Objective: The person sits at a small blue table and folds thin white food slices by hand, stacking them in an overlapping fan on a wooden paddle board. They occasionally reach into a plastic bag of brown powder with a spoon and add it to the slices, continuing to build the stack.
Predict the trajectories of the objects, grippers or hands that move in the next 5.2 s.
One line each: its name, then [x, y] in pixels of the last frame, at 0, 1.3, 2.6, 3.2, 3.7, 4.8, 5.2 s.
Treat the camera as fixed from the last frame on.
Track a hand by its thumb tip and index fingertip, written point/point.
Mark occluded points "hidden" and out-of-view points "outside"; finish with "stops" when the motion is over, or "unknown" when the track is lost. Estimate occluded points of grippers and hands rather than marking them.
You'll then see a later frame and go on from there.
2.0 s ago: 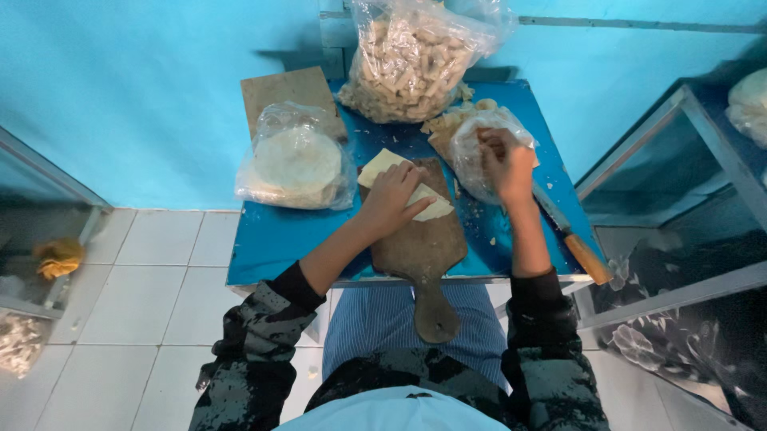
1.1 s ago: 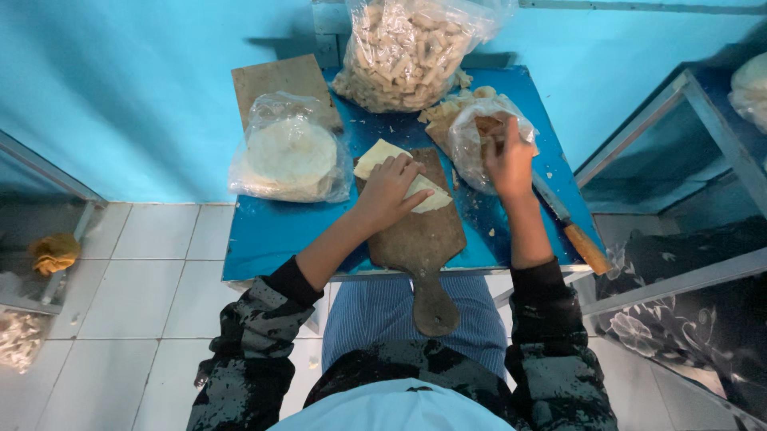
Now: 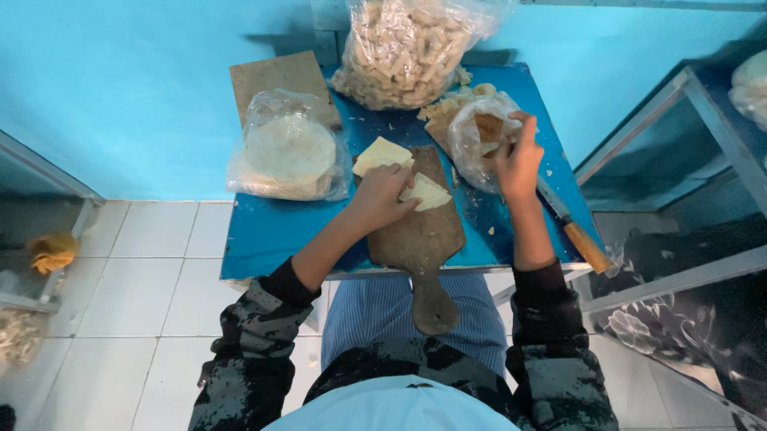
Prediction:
small white plastic spoon: [494, 146] [454, 180] [517, 152] [492, 161] stops
left hand: [418, 203]/[407, 186] [411, 201]/[406, 195] [413, 197]/[411, 181] [422, 193]/[422, 182] [428, 202]/[427, 197] stops
right hand: [511, 136]/[521, 116] [484, 170]/[500, 151] [536, 158]/[561, 146] [448, 201]/[449, 175] [445, 193]/[452, 169] [440, 198]/[440, 172] [439, 199]/[437, 173]

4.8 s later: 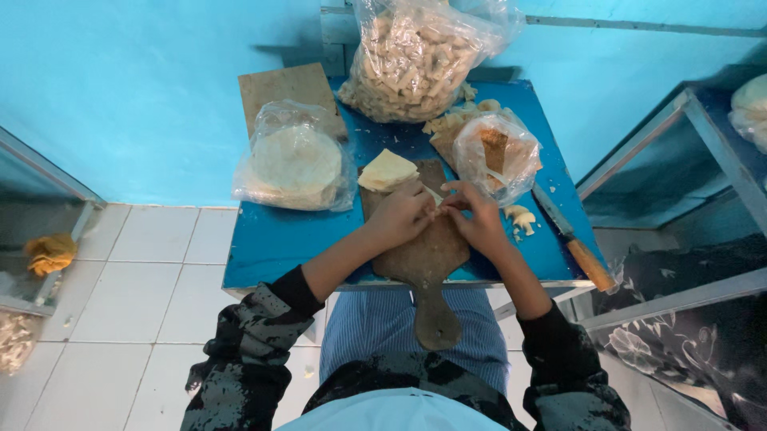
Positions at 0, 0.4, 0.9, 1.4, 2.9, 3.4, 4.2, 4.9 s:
thin white wrapper slice: [437, 202] [435, 199] [430, 206] [428, 198] [420, 190] [427, 179] [554, 130] hidden
left hand: [431, 218]/[428, 209] [432, 216]/[427, 208] [421, 208]/[425, 202] [429, 214]/[424, 209] [416, 200]/[415, 197] [423, 187]/[418, 165] [424, 173]/[417, 159] [430, 181]/[420, 175]
right hand: [444, 212]/[445, 186] [443, 212]/[441, 187] [439, 205]/[433, 169] [439, 211]/[433, 178] [431, 204]/[425, 190] [435, 183]/[449, 153] [542, 136]/[586, 131] [509, 165]/[513, 151]

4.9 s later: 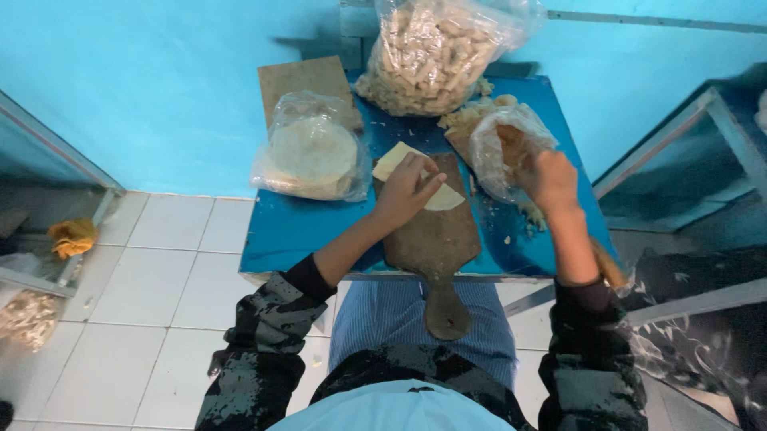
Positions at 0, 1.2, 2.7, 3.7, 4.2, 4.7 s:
small white plastic spoon: hidden [516, 165] [539, 151] [452, 190] [541, 162] [512, 167]
left hand: [443, 177]/[433, 171] [429, 204]/[423, 187] [416, 198]/[420, 187] [417, 201]/[416, 173] [426, 195]/[427, 172] [437, 202]/[440, 191]
right hand: [522, 163]/[527, 149] [521, 150]/[531, 134] [580, 146]/[599, 138] [485, 192]/[490, 170] [569, 163]/[595, 151] [464, 199]/[469, 175]

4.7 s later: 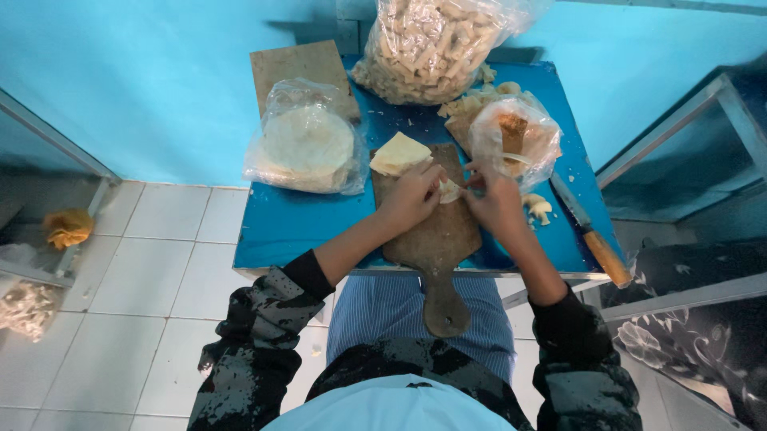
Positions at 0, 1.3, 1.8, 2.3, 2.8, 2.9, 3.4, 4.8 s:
thin white wrapper slice: [448, 190] [442, 180] [443, 186] [439, 179] [438, 182] [438, 183] [437, 178] [447, 163]
left hand: [437, 192]/[440, 182] [440, 204]/[434, 195] [433, 188]/[436, 181] [433, 191]/[434, 184] [430, 188]/[432, 181] [429, 188]/[431, 182] [433, 183]/[429, 181] [446, 168]/[437, 130]
right hand: [465, 189]/[470, 165] [454, 195]/[448, 159] [451, 188]/[452, 158] [448, 191]/[446, 167] [450, 185]/[446, 152] [448, 184]/[443, 151] [448, 183]/[441, 155] [457, 169]/[471, 125]

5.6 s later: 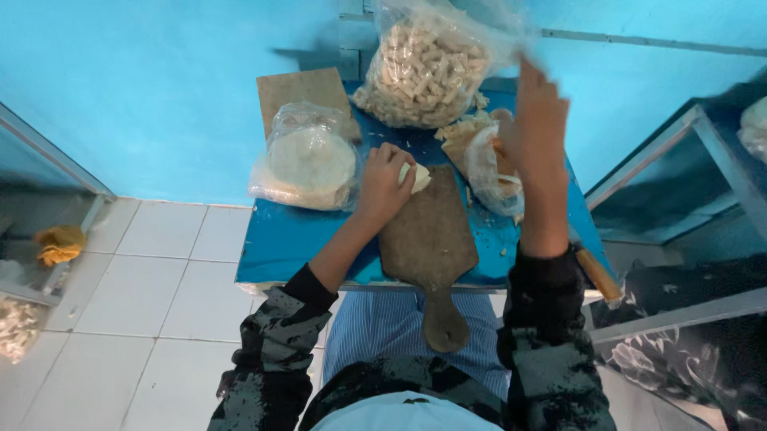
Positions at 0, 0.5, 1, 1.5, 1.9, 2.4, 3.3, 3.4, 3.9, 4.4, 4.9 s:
thin white wrapper slice: hidden hidden [407, 173] [402, 165] [367, 156] [414, 182] [440, 185] [439, 200] [433, 212] stops
thin white wrapper slice: hidden hidden hidden hidden hidden hidden hidden hidden hidden [405, 180] [391, 141]
left hand: [411, 169]/[410, 163] [403, 184]/[401, 178] [399, 186]/[397, 179] [388, 169]/[385, 167] [351, 144]/[351, 147] [405, 182]/[413, 169] [417, 195]/[419, 189] [414, 202]/[415, 200] [406, 217]/[409, 213] [401, 183]/[398, 177] [386, 137]/[384, 135]
right hand: [504, 109]/[517, 61] [449, 187]/[442, 168] [445, 174]/[446, 159] [433, 184]/[434, 167] [443, 172]/[456, 145] [437, 185]/[460, 136] [455, 197]/[447, 166] [457, 210]/[442, 185] [453, 212]/[445, 196] [435, 202]/[431, 185] [421, 210]/[411, 181]

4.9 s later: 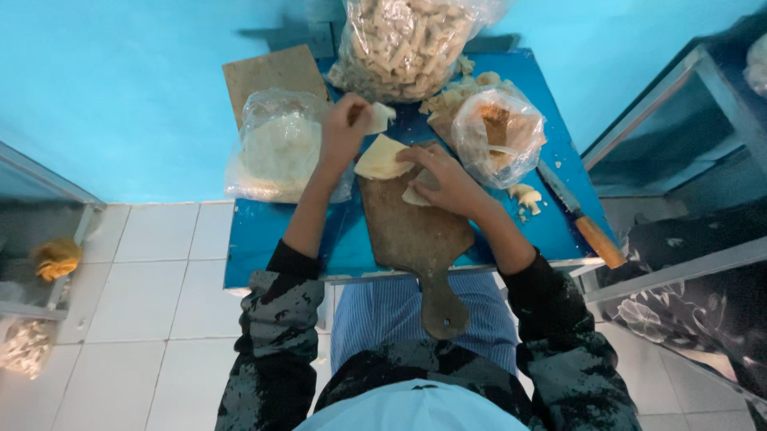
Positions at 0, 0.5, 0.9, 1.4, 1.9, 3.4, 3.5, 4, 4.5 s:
thin white wrapper slice: [376, 117] [420, 165] [428, 155] [431, 154] [427, 159] [426, 191] [428, 194] [419, 191] [419, 191]
left hand: [371, 113]/[369, 111] [417, 155]/[419, 153] [420, 154]/[418, 143] [420, 154]/[418, 146] [418, 155]/[416, 150] [398, 207]/[403, 203] [396, 208]/[403, 203] [385, 158]/[385, 153] [393, 152]/[388, 151]
right hand: [413, 187]/[400, 158] [428, 160]/[438, 117] [434, 158]/[445, 112] [433, 156]/[448, 108] [432, 160]/[448, 109] [452, 198]/[435, 177] [455, 200]/[435, 182] [433, 182]/[417, 157] [427, 184]/[411, 142]

